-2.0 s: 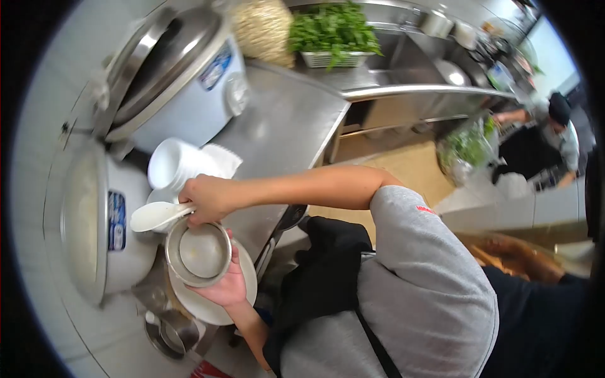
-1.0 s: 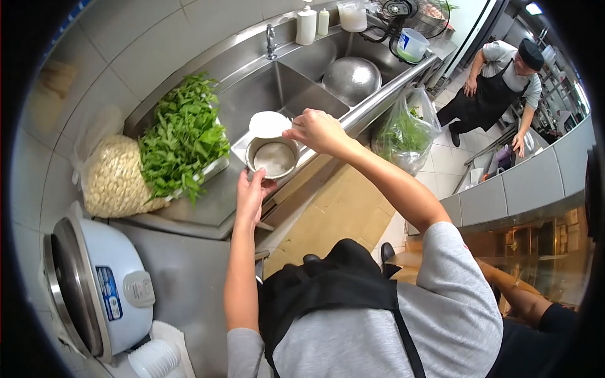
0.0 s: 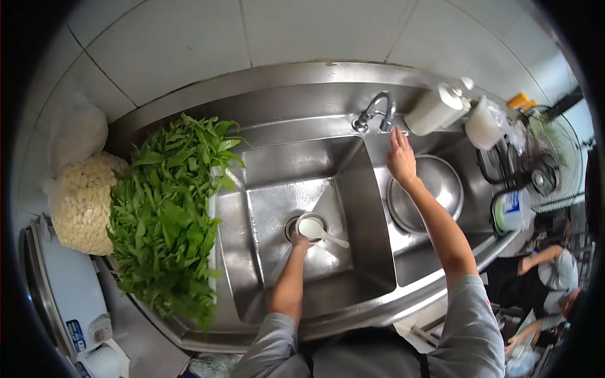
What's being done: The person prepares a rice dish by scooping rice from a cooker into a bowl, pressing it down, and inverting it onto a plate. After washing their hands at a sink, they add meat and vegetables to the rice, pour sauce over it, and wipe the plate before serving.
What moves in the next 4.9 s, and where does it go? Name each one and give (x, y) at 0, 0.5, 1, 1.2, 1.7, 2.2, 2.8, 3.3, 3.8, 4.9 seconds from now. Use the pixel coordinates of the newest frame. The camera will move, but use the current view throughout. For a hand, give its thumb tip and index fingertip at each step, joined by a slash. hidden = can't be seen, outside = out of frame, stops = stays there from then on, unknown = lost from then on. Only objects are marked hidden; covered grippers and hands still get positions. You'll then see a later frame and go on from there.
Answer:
left hand: (307, 233)/(299, 224) (316, 215)/(304, 216) (326, 183)/(334, 184) (333, 186)/(342, 188) (331, 198)/(337, 199) (325, 206)/(327, 202) (331, 198)/(331, 194) (350, 183)/(349, 191) (342, 179)/(348, 183) outside
right hand: (390, 152)/(393, 128) (373, 157)/(372, 140) (340, 199)/(334, 201) (324, 182)/(315, 195) (333, 207)/(331, 206) (329, 187)/(328, 193) (345, 185)/(339, 185) (375, 110)/(375, 115) (363, 163)/(353, 168) (278, 281)/(270, 254)

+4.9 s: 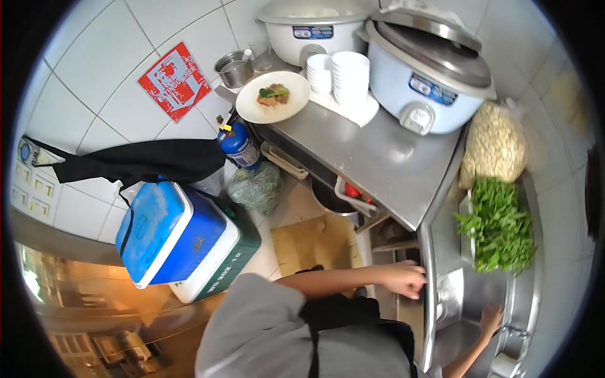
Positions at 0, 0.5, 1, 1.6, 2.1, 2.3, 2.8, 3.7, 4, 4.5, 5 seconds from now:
white plate of rice, meat and greens: (273, 96) (273, 96) (273, 96) (272, 97) (273, 100) (277, 105) (271, 102) (293, 117) (313, 134) (402, 227) (451, 327)
steel rice cooker lid with white cloth: (430, 26) (430, 26) (426, 34) (319, 3) (324, 15) (315, 12) stops
left hand: (413, 295)/(409, 291) (296, 223)/(296, 215) (249, 175)/(248, 171) (241, 121)/(243, 122) (250, 119)/(250, 117) (258, 124)/(261, 126) (247, 124)/(253, 121) (259, 153)/(265, 146) (272, 160)/(282, 149) (349, 232)/(367, 223) (427, 317)/(437, 314)
right hand: (482, 306)/(491, 299) (477, 38)/(480, 30) (439, 11)/(443, 8) outside outside outside (406, 45)/(401, 35) (245, 121)/(247, 119) (391, 149)/(395, 141) (474, 328)/(476, 325) outside

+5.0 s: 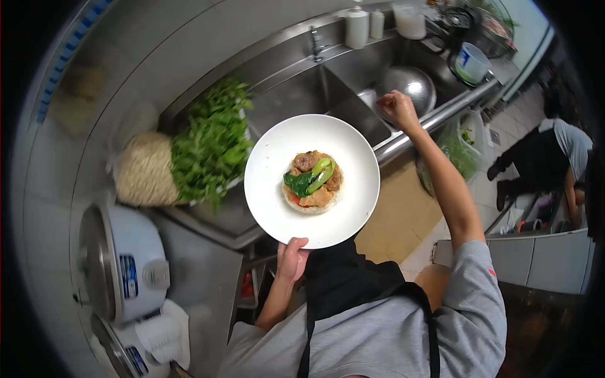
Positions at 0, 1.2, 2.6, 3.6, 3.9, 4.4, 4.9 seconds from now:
white plate of rice, meat and greens: (312, 181) (497, 108) (555, 102) (564, 97) (565, 103) (573, 124) (574, 121)
tan wiping cloth: hidden hidden hidden (577, 123) (565, 129) (571, 136) (581, 131)
left hand: (304, 237)/(301, 217) (498, 112)/(494, 109) (555, 97)/(552, 97) (556, 87)/(558, 92) (557, 95)/(559, 101) (567, 112)/(568, 119) (576, 122)/(577, 128)
right hand: (383, 104)/(380, 100) (514, 173)/(513, 173) (544, 122)/(543, 123) (568, 115)/(568, 117) (565, 127)/(566, 129) (571, 137)/(572, 143) (579, 131)/(579, 132)

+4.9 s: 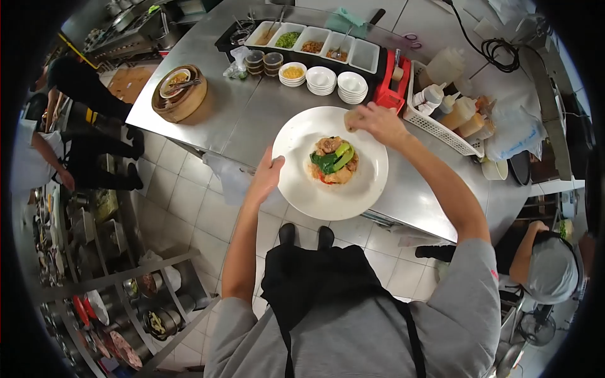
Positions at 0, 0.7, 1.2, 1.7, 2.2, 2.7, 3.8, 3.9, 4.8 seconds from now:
white plate of rice, meat and greens: (330, 163) (329, 171) (342, 172) (343, 170) (350, 173) (366, 177) (364, 172) stops
tan wiping cloth: (357, 118) (316, 249) (355, 218) (376, 219) (385, 146) (362, 227) (399, 224) (413, 200) (324, 233)
left hand: (283, 154)/(279, 139) (287, 173)/(286, 158) (307, 195)/(296, 174) (285, 158)/(295, 151) (321, 125)/(331, 115) (320, 158)/(322, 139) (311, 191)/(310, 180) (317, 170)/(316, 159) (327, 197)/(316, 179)
right hand: (369, 124)/(355, 122) (332, 248)/(325, 235) (349, 225)/(351, 223) (383, 225)/(373, 217) (388, 151)/(380, 146) (353, 225)/(355, 220) (403, 218)/(403, 214) (411, 197)/(412, 191) (324, 215)/(324, 215)

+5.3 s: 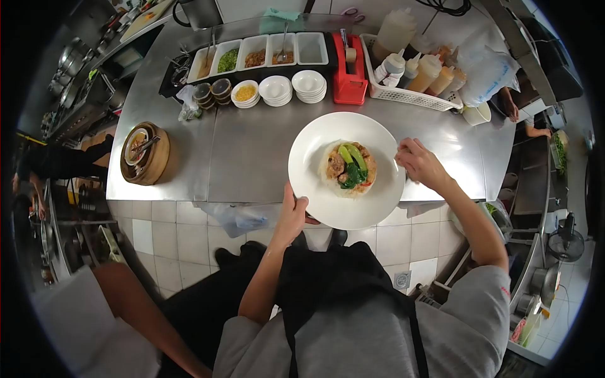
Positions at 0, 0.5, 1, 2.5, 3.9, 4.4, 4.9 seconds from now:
white plate of rice, meat and greens: (347, 170) (345, 171) (341, 165) (367, 178) (350, 159) (346, 154) (346, 154)
tan wiping cloth: (405, 156) (326, 124) (370, 132) hidden (420, 182) (439, 155) (439, 155)
left hand: (305, 197)/(299, 177) (300, 195)/(294, 174) (299, 191)/(294, 173) (321, 207)/(310, 180) (326, 197)/(306, 172) (252, 206)/(261, 198) (172, 229)/(176, 223)
right hand: (402, 160)/(401, 156) (332, 131)/(326, 131) (379, 139)/(372, 137) (406, 133)/(383, 121) (428, 183)/(422, 176) (391, 71)/(411, 59) (194, 100)/(195, 93)

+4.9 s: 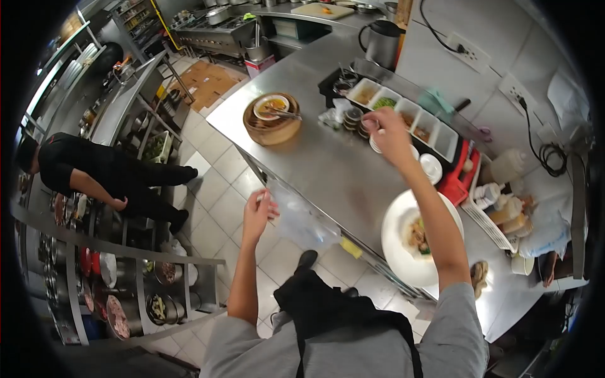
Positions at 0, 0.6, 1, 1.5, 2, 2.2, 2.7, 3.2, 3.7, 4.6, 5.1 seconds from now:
bamboo steamer basket: (272, 120) (272, 119) (296, 136) (355, 174) (360, 183) stops
small white bowl of sauce: (271, 107) (270, 107) (296, 119) (361, 164) (361, 172) (361, 172) (361, 171) (362, 172) (390, 180) (447, 217) (449, 218)
metal tongs: (285, 113) (286, 103) (323, 119) (389, 169) (386, 178) (386, 177) (387, 178) (387, 179) (417, 191) (461, 236) (461, 239)
left hand: (267, 192)/(269, 190) (251, 117)/(250, 117) (270, 131)/(271, 127) (331, 159)/(332, 154) (335, 170)/(337, 161) (335, 158)/(333, 153) (342, 161)/(335, 167) (342, 166)/(338, 170) (374, 170)/(368, 174) (435, 209)/(429, 206) (433, 209)/(430, 205)
right hand: (366, 123)/(370, 119) (298, 109)/(302, 105) (335, 123)/(340, 126) (401, 170)/(408, 180) (399, 185)/(402, 194) (398, 183)/(401, 194) (396, 183)/(399, 192) (397, 184)/(400, 192) (425, 202)/(426, 210) (463, 253)/(460, 254) (461, 256)/(461, 256)

